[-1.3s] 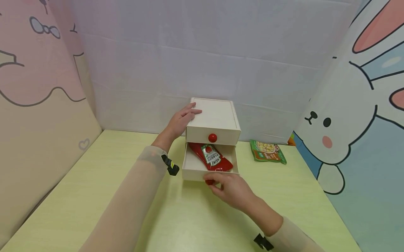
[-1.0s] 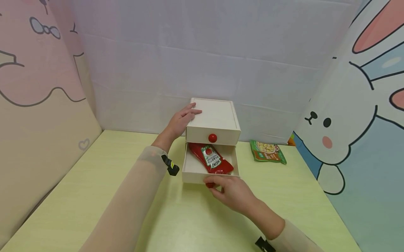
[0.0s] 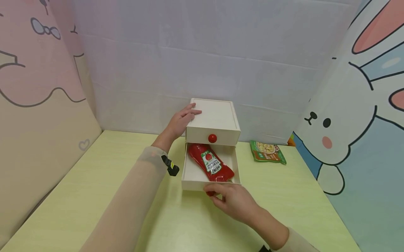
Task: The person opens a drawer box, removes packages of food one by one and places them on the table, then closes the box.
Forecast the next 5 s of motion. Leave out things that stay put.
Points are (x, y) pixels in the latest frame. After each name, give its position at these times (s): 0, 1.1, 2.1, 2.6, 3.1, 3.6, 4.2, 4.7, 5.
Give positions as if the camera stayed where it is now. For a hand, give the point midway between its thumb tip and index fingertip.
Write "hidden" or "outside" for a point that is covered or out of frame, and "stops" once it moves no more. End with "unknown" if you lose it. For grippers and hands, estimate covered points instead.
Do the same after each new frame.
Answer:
right hand: (207, 195) (208, 188) (206, 165) (208, 166) (210, 166) (211, 162) (212, 158) (215, 154) (220, 154)

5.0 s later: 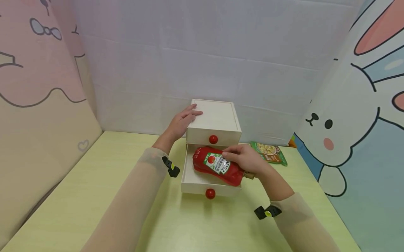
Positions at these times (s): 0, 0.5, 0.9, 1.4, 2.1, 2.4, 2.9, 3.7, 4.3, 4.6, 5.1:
red Heinz ketchup pouch: (218, 165) (239, 163) (264, 154) (272, 143) (250, 157) (246, 161) stops
right hand: (221, 155) (244, 154) (272, 144) (284, 136) (256, 153) (254, 157) (258, 163) (251, 156) (238, 158) (226, 170) (210, 196)

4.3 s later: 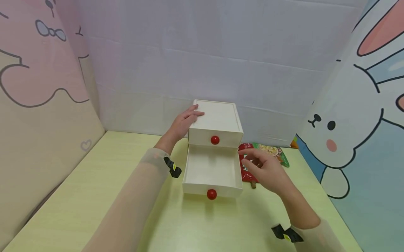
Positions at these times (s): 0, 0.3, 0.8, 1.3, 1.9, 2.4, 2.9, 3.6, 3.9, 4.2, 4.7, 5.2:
white middle drawer with red knob: (213, 176) (213, 176) (213, 176) (212, 177) (211, 176) (211, 172) (210, 168) (211, 161) (211, 159) (211, 157) (211, 154) (211, 152)
right hand: (240, 159) (227, 171) (211, 197) (207, 199) (207, 197) (206, 191) (204, 183) (204, 173) (205, 169) (205, 166) (206, 160) (206, 156)

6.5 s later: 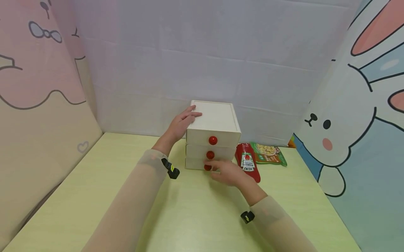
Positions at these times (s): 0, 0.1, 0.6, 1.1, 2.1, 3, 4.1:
white bottom drawer with red knob: (208, 165) (208, 165) (208, 164) (207, 164) (208, 166) (208, 172) (208, 178)
right hand: (206, 169) (206, 170) (203, 169) (203, 168) (204, 172) (204, 181) (204, 188)

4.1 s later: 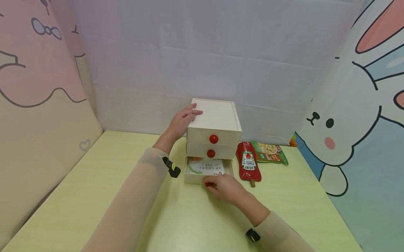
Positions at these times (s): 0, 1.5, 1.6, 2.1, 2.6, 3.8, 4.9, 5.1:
white bottom drawer with red knob: (209, 176) (209, 186) (209, 187) (210, 192) stops
white and green corn starch bag: (207, 167) (207, 167) (207, 167) (207, 167) (207, 167) (207, 167) (207, 167) (206, 180)
right hand: (205, 187) (206, 197) (206, 199) (206, 205) (206, 209) (203, 205) (215, 185) (216, 184)

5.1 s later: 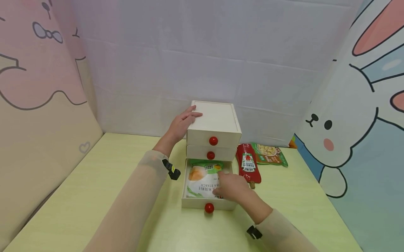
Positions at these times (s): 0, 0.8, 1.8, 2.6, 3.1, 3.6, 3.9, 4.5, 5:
white and green corn starch bag: (206, 180) (208, 179) (214, 180) (250, 178) (277, 173) (289, 183) (288, 188) (284, 193) (284, 193)
right hand: (215, 186) (215, 180) (224, 176) (261, 175) (289, 173) (300, 185) (299, 192) (299, 193) (274, 177)

